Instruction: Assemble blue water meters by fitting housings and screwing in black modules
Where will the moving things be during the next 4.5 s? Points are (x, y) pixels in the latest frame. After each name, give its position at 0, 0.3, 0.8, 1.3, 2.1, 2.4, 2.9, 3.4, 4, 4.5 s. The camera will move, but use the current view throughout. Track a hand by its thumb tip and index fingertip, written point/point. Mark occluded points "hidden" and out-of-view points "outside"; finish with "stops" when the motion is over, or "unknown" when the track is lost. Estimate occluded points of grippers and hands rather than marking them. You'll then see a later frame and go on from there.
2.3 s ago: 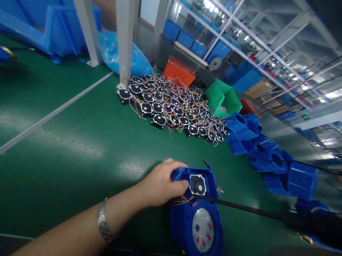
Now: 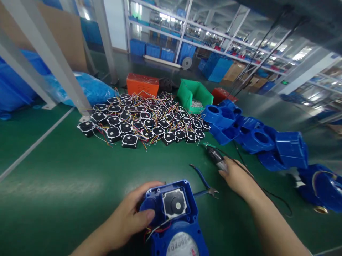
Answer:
blue water meter with black module: (175, 222) (171, 218) (171, 219) (176, 224) (191, 220) (194, 220) (199, 221) (201, 229) (198, 228) (197, 229)
electric screwdriver: (222, 164) (229, 172) stops
left hand: (156, 210)/(164, 186) (155, 215)/(165, 187) (152, 222)/(162, 191) (158, 209)/(165, 187) (166, 189)/(162, 181) (186, 208)/(179, 189) (173, 210)/(169, 190) (175, 221)/(171, 196) (177, 219)/(172, 195) (174, 220)/(170, 197)
right hand: (219, 171)/(220, 161) (193, 229)/(189, 183) (191, 239)/(183, 187) (196, 226)/(185, 185) (206, 229)/(211, 186) (208, 231)/(206, 194) (223, 233)/(213, 198) (229, 240)/(214, 208) outside/(200, 210) (219, 253)/(204, 209)

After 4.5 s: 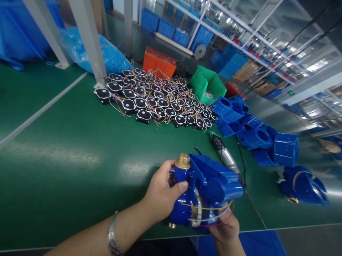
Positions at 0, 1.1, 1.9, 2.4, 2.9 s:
blue water meter with black module: (203, 192) (199, 188) (189, 191) (186, 183) (185, 183)
left hand: (188, 181)/(183, 166) (188, 176)/(183, 157) (185, 165)/(187, 166) (182, 171)/(166, 148) (188, 172)/(168, 145)
right hand: (219, 210)/(207, 182) (193, 207)/(193, 184) (207, 192)/(197, 170) (199, 187)/(195, 168) (199, 179)/(192, 161)

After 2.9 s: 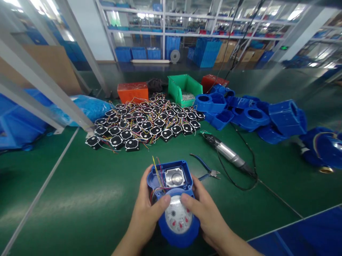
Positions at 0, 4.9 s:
left hand: (169, 191)/(153, 168) (109, 207)/(105, 190)

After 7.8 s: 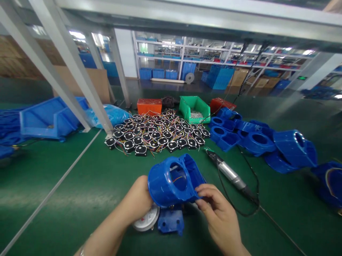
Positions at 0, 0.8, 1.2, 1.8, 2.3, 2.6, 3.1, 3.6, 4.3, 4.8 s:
water meter body with white dial: (155, 219) (153, 220) (151, 217) (153, 208) (148, 211) (148, 209) (166, 227) (167, 229) (167, 236) (171, 232)
blue plastic meter housing: (176, 181) (168, 186) (162, 195) (165, 204) (161, 209) (160, 208) (167, 211) (168, 211) stops
blue-handled cutting pliers: (207, 187) (207, 187) (207, 187) (207, 187) (207, 187) (207, 187) (207, 187) (207, 187) (207, 187) (198, 182)
left hand: (166, 192)/(166, 197) (169, 186)/(168, 189) (151, 171)/(152, 163) (145, 197)/(159, 178) (142, 204)/(152, 185) (144, 194)/(151, 183) (157, 227)/(143, 197) (168, 209)/(158, 172) (166, 207)/(156, 175) (164, 206)/(150, 178)
right hand: (198, 197)/(198, 197) (191, 202)/(191, 203) (184, 205)/(182, 208) (167, 173)/(173, 183) (176, 172)/(183, 188) (178, 173)/(183, 189) (198, 182)/(195, 174) (185, 198)/(185, 183) (181, 196)/(183, 181) (191, 186)/(198, 169)

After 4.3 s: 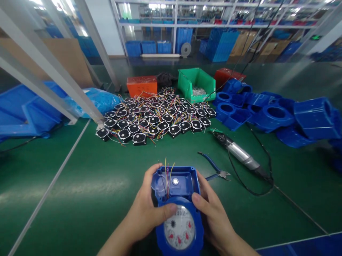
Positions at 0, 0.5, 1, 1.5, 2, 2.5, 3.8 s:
water meter body with white dial: (179, 225) (182, 223) (186, 224) stops
blue-handled cutting pliers: (215, 170) (210, 169) (208, 162) (179, 169) (176, 170) (175, 169) hidden
left hand: (176, 204)/(160, 166) (174, 202)/(153, 170) (168, 206)/(158, 167) (167, 207)/(158, 167) (167, 204)/(158, 167) (168, 205)/(158, 167) (156, 145)/(152, 138)
right hand: (193, 191)/(192, 169) (201, 173)/(207, 153) (202, 156)/(203, 142) (187, 176)/(185, 147) (186, 175)/(183, 147) (187, 174)/(181, 146) (194, 157)/(201, 143)

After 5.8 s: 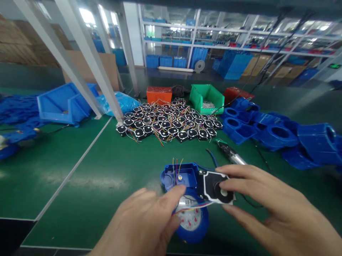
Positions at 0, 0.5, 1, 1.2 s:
black module with wires: (216, 187) (183, 174) (179, 173) (179, 175)
left hand: (175, 210)/(183, 191) (162, 201)/(172, 200) (162, 199)/(171, 202) (162, 198)/(172, 198)
right hand: (228, 193)/(219, 184) (196, 182)/(185, 171) (194, 181)/(184, 172) (194, 182)/(183, 173)

